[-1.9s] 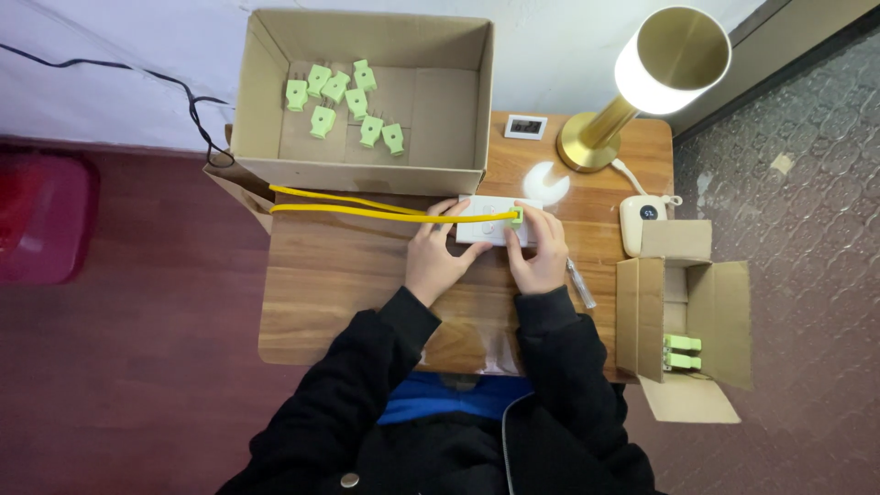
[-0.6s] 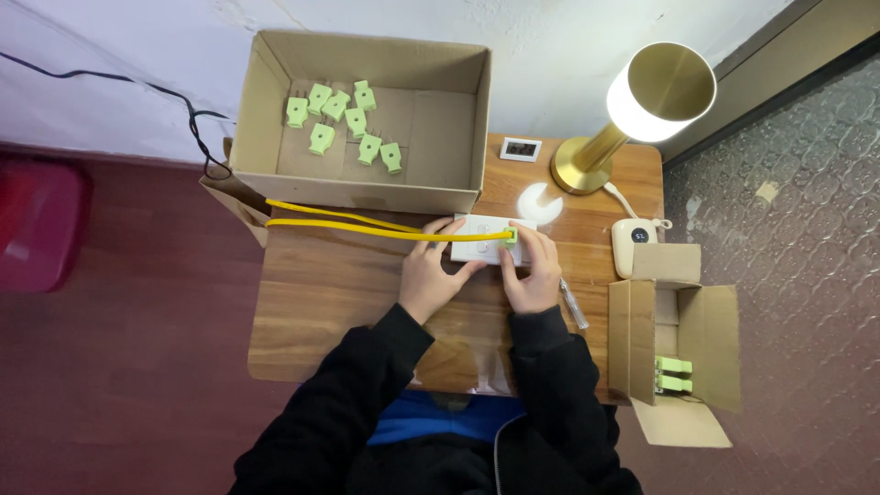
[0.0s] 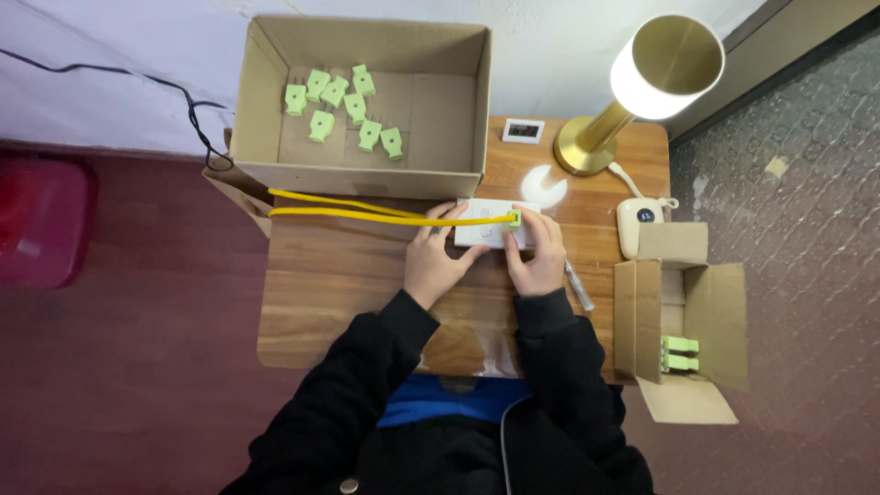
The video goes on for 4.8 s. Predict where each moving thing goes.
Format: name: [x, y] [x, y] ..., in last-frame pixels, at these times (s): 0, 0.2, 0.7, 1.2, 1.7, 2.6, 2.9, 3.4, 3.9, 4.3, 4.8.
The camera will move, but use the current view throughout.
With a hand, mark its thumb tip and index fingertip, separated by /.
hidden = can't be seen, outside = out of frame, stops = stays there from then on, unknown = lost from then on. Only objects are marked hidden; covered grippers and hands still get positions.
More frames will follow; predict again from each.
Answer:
left hand: [487, 248]/[464, 202] [488, 248]/[465, 201] [488, 248]/[465, 202] [487, 249]/[464, 202] [486, 250]/[465, 204] [488, 248]/[477, 208] [487, 245]/[490, 215] [487, 248]/[490, 219] [486, 254]/[487, 226] [487, 263]/[490, 230] [483, 250]/[471, 209]

